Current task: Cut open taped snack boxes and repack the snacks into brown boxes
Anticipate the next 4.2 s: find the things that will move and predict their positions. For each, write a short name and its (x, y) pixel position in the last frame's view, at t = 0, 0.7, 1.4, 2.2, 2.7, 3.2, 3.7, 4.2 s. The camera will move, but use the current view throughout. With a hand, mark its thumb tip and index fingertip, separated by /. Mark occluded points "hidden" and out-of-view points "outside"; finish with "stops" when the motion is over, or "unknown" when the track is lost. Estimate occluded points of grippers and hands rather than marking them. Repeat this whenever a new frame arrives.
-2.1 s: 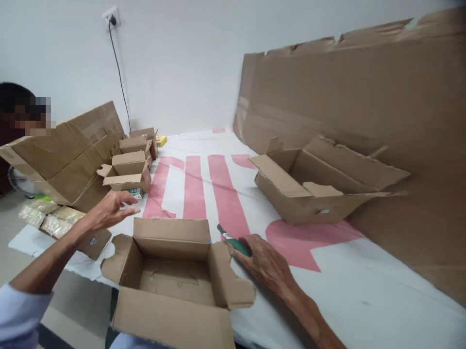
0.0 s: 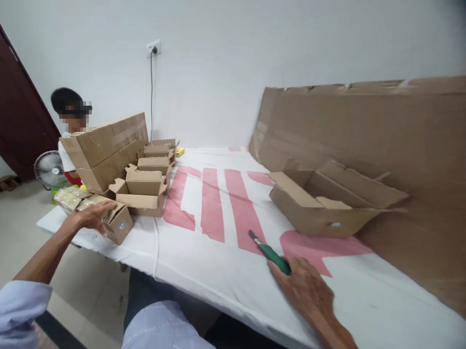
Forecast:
green utility knife: (270, 253) (270, 248) (267, 249) (268, 250) (268, 250) (267, 232) (186, 232) (175, 228)
taped brown snack box: (109, 218) (132, 229) (181, 247) (182, 250) (187, 254) stops
left hand: (104, 229)/(118, 204) (139, 240)/(151, 218) (151, 222)/(154, 218) (154, 232)/(156, 233) (160, 242)/(169, 228) (162, 243)/(170, 232) (161, 251)/(169, 235) (161, 251)/(170, 232)
right hand: (272, 258)/(277, 263) (271, 254)/(274, 256) (271, 256)/(274, 257) (271, 257)/(276, 259) (271, 257)/(275, 258) (274, 241)/(270, 245) (198, 234)/(196, 236) (185, 231)/(192, 232)

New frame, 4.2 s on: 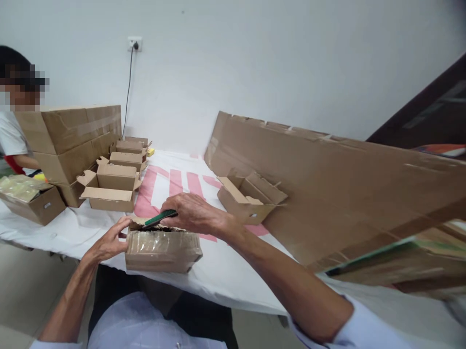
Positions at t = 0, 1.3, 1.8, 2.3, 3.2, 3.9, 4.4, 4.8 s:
green utility knife: (158, 218) (234, 225) (218, 238) (237, 254) stops
taped brown snack box: (162, 248) (164, 242) (163, 240) (160, 240) (165, 241) stops
left hand: (137, 244)/(145, 226) (134, 241)/(143, 218) (137, 248)/(138, 210) (136, 249)/(139, 210) (145, 255)/(136, 210) (146, 239)/(147, 228) (150, 240)/(150, 229) (128, 227)/(133, 213)
right hand: (162, 222)/(168, 224) (232, 223)/(234, 228) (219, 243)/(216, 238) (177, 236)/(179, 205) (213, 224)/(201, 216) (185, 238)/(181, 240) (180, 250)/(184, 251) (179, 254)/(184, 256)

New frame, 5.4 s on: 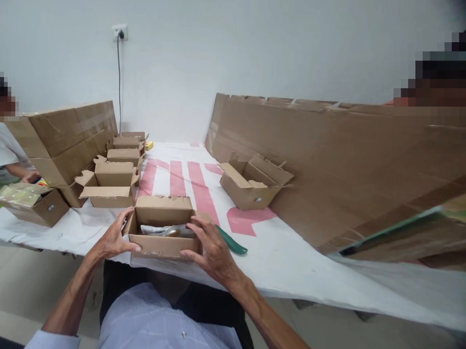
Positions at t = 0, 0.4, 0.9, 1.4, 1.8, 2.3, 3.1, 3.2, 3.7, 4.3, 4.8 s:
taped brown snack box: (165, 231) (167, 234) (167, 236) (167, 233) (168, 240) (165, 234) stops
white Super Meal snack packets: (165, 231) (165, 231) (165, 231) (160, 240) (168, 206) (159, 222) (157, 205) (160, 209) (146, 176) (156, 187) (156, 187)
left hand: (142, 250)/(135, 207) (146, 257)/(135, 211) (145, 260)/(136, 215) (146, 259)/(136, 212) (144, 250)/(137, 207) (146, 223)/(153, 185) (138, 192)/(140, 193) (138, 192)/(138, 187) (144, 186)/(137, 180) (145, 199)/(142, 196) (145, 200)/(142, 197)
right hand: (183, 247)/(185, 226) (186, 254)/(202, 219) (193, 247)/(190, 226) (173, 237)/(179, 244) (180, 200)/(180, 205) (166, 203)/(163, 208) (176, 198)/(168, 199) (176, 194)/(169, 199) (168, 190)/(158, 186) (172, 184)/(168, 181) (171, 186)/(167, 183)

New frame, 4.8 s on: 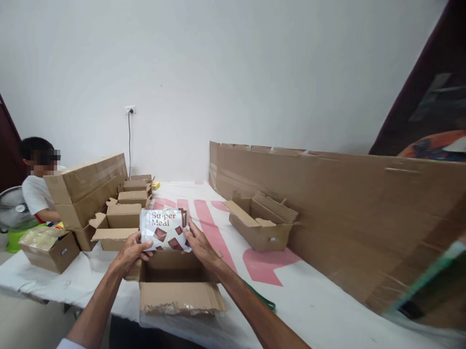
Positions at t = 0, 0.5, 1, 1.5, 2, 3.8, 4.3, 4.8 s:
open empty brown box: (116, 227) (116, 227) (116, 227) (116, 227) (116, 227) hidden (142, 202) (147, 195)
white Super Meal snack packets: (165, 230) (165, 229) (164, 217) (166, 216) (164, 208) (218, 200) (214, 197) (195, 193)
left hand: (156, 242)/(154, 239) (157, 240)/(154, 238) (159, 229)/(154, 227) (159, 229)/(155, 227) (157, 222)/(153, 217) unknown
right hand: (180, 228)/(177, 224) (180, 226)/(177, 222) (179, 211)/(176, 212) (181, 211)/(177, 212) (182, 205)/(177, 199) (224, 209)/(221, 207) (218, 205)/(216, 204) (198, 201)/(198, 199)

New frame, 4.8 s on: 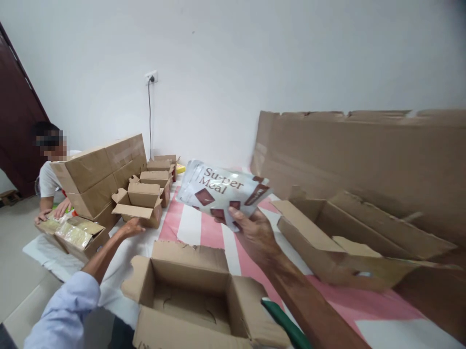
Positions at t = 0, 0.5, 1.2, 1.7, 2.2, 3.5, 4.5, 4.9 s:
taped brown snack box: (193, 299) (193, 299) (189, 301) (188, 283) (187, 252) (178, 227) (170, 231) (170, 231)
taped brown snack box: (84, 238) (84, 238) (84, 238) (84, 238) (84, 238) (84, 238) (76, 251) (81, 248)
white Super Meal snack packets: (222, 194) (157, 213) (137, 222) (139, 221) hidden (128, 225) stops
right hand: (226, 206)/(225, 200) (166, 222)/(166, 212) (210, 270)/(200, 250) (207, 249)/(202, 242) (207, 225)/(206, 221) (219, 223)/(219, 216) unknown

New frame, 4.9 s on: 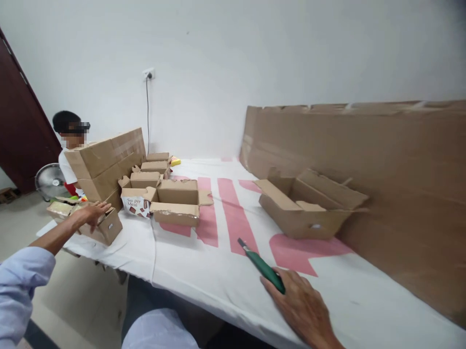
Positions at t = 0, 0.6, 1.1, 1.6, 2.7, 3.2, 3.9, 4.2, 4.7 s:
green utility knife: (262, 267) (262, 266) (266, 256) (209, 241) (182, 226) (170, 223) (216, 218) (216, 218) (224, 220)
taped brown snack box: (99, 222) (165, 253) (167, 254) (167, 255) (174, 251) (174, 250) (178, 249) (178, 248) (181, 245)
left hand: (98, 233)/(114, 207) (190, 266)/(188, 225) (141, 234)/(143, 227) (139, 239)/(147, 235) (158, 248)/(162, 227) stops
right hand: (266, 277)/(267, 272) (267, 275)/(268, 271) (273, 268)/(270, 269) (216, 252)/(208, 251) (190, 226)/(189, 229) (174, 222)/(180, 224) (216, 216)/(222, 220) (221, 215)/(224, 218) (233, 216)/(233, 218)

